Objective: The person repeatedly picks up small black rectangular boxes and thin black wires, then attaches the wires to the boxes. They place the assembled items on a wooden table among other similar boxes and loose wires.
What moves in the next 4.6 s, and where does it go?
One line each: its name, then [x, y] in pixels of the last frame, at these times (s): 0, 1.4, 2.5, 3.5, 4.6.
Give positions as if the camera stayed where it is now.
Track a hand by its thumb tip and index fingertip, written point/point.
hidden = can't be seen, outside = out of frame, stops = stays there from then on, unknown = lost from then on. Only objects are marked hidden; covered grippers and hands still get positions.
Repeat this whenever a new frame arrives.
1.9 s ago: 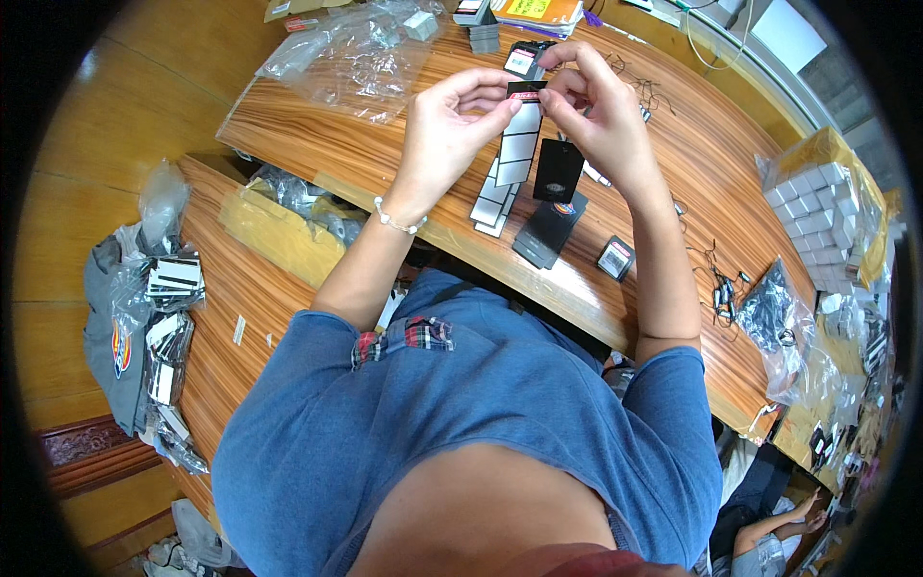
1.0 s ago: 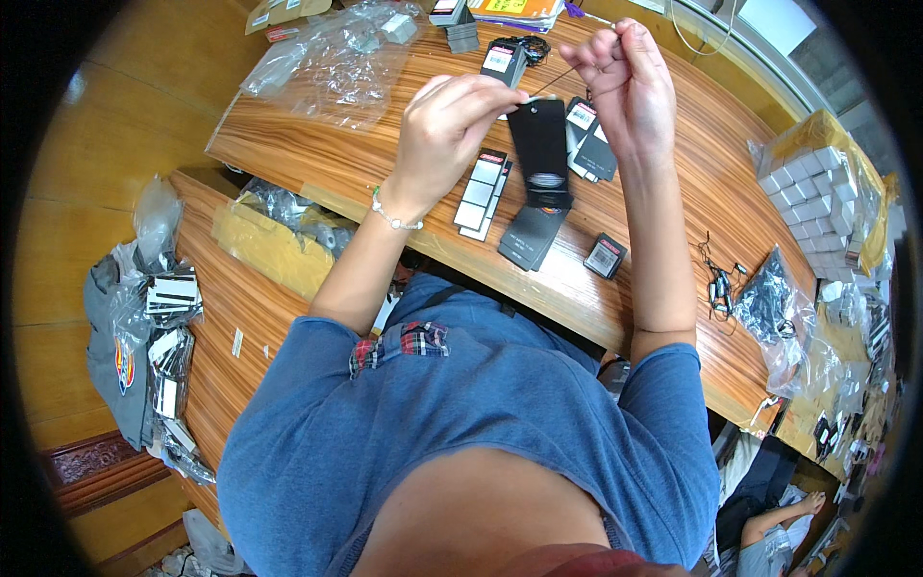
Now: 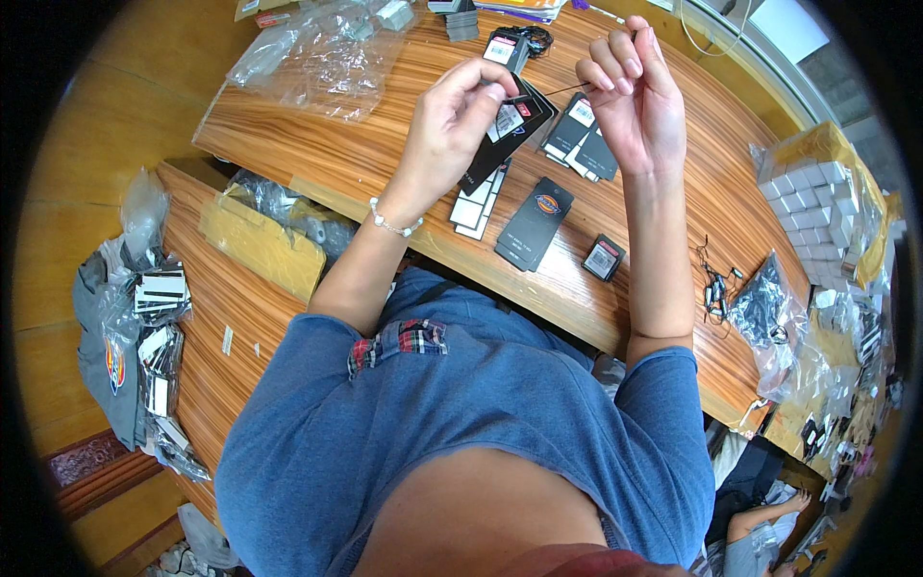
bundle of tags on a black cord: [505, 133] [522, 142] [522, 148] [556, 166] [577, 137]
left hand: [516, 95]/[511, 90] [488, 73]/[496, 64] [526, 76]/[512, 43] [580, 129]/[593, 120] [577, 115]/[578, 91]
right hand: [655, 32]/[635, 26] [523, 82]/[525, 80] [548, 79]/[526, 96] [636, 100]/[617, 104] [628, 44]/[619, 50]

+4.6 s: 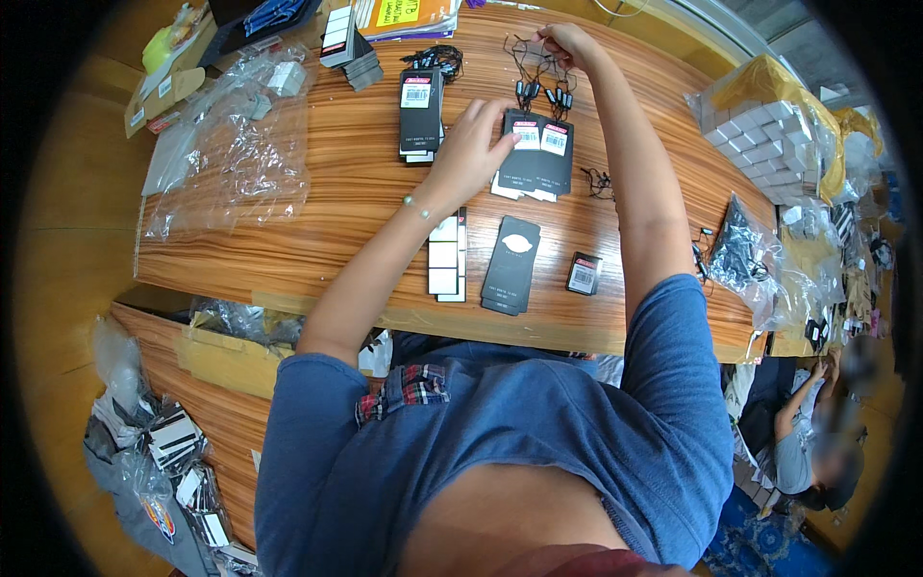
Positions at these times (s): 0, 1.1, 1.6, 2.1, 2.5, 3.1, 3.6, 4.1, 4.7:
black logo hang tag: [511, 264] [521, 269] [543, 258] [538, 252] [536, 250] [540, 259] [592, 240] [575, 234] [558, 230]
small barcode tag: [584, 273] [588, 274] [608, 221] [589, 210] [589, 227] [544, 238] [602, 216] [588, 212] [577, 212]
black cord with plastic seal: hidden [626, 223] [626, 223] [626, 222] [625, 222] [625, 222] [673, 209] [613, 195] [635, 194]
left hand: [519, 138]/[512, 109] [523, 238]/[531, 218] [549, 230]/[555, 215] [549, 226]/[552, 208] [545, 220]/[549, 203] [546, 239]/[558, 213] [602, 217]/[616, 189] [589, 214]/[602, 185] [582, 213]/[595, 188]
right hand: [540, 30]/[532, 39] [591, 270]/[599, 251] [626, 229]/[630, 231] [586, 226]/[604, 220] [601, 227]/[608, 215] [630, 229]/[635, 227] [679, 216]/[679, 206] [608, 210]/[614, 197] [670, 188]/[651, 173]

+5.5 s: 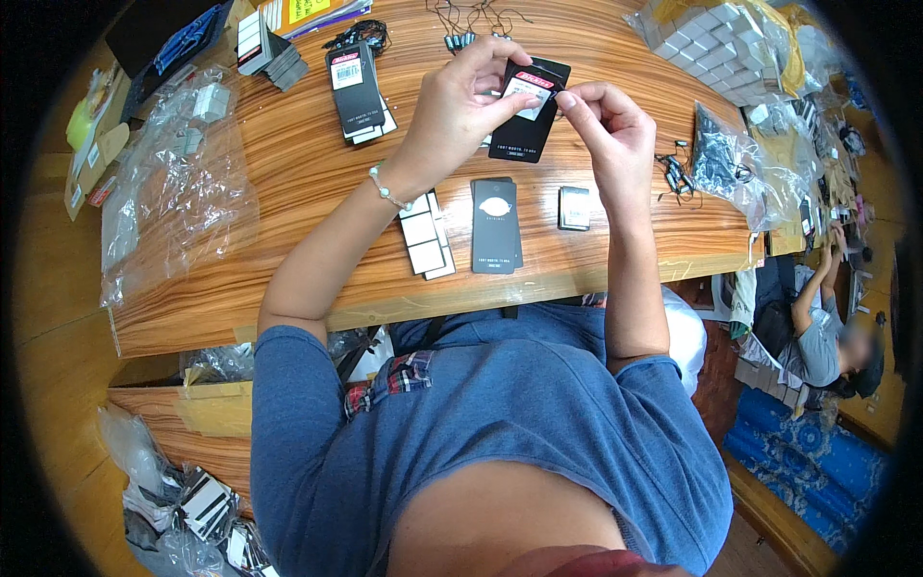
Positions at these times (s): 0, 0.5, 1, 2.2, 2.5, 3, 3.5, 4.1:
black logo hang tag: [528, 114] [522, 114] [520, 104] [530, 137] [533, 146] [507, 75] [502, 77] [489, 104]
small barcode tag: [529, 94] [528, 94] [529, 92] [533, 123] [534, 132] [515, 70] hidden hidden
black cord with plastic seal: [562, 104] [550, 122] [538, 140] [570, 115] [557, 88] [548, 26] [492, 14] [485, 24]
long white grid tag: [420, 234] [420, 234] [420, 234] [420, 234] [420, 234] [418, 221] [466, 15] outside
left hand: [535, 102]/[528, 63] [535, 99]/[528, 62] [534, 102]/[528, 77] [532, 120]/[556, 104] [509, 149]/[509, 80] [427, 209]/[411, 158] [454, 5]/outside [481, 26]/[475, 8]
right hand: [562, 94]/[559, 101] [554, 98]/[558, 102] [551, 97]/[555, 103] [639, 66]/[619, 59] [617, 7]/outside outside [504, 0]/outside [500, 3]/outside

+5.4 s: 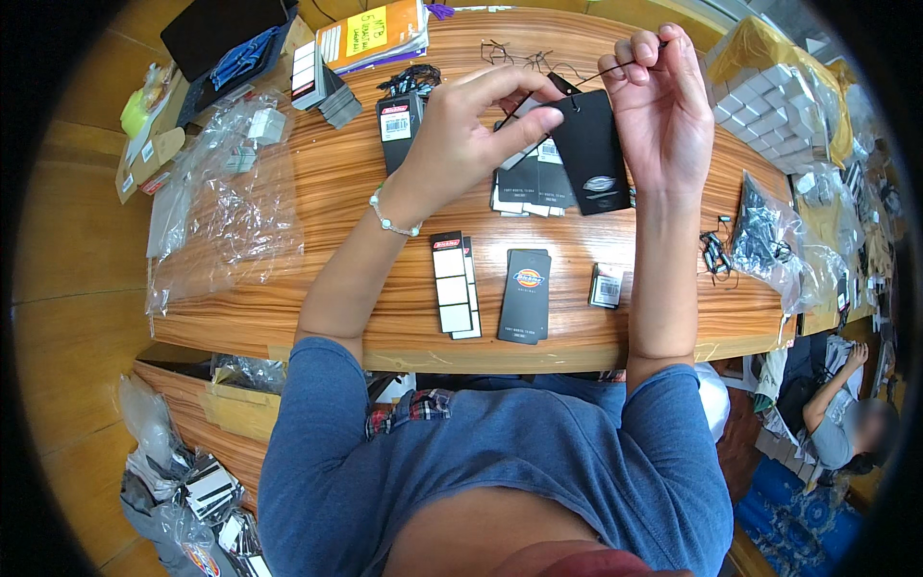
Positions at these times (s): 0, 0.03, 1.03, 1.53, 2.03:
black logo hang tag: [590, 151] [586, 152] [518, 121] [487, 79] [492, 101]
small barcode tag: hidden hidden [521, 111] [491, 79] [495, 97]
black cord with plastic seal: [596, 76] [596, 77] [597, 69] [574, 68] [572, 75]
long white grid tag: [538, 118] [535, 118] [559, 146] [549, 107] [519, 126]
left hand: [553, 117]/[546, 102] [555, 120]/[546, 103] [560, 128]/[553, 97] [480, 63]/[484, 58] [507, 92]/[493, 76]
right hand: [685, 46]/[666, 36] [684, 45]/[664, 35] [696, 47]/[685, 41] [623, 38]/[605, 36] [629, 41]/[611, 27]

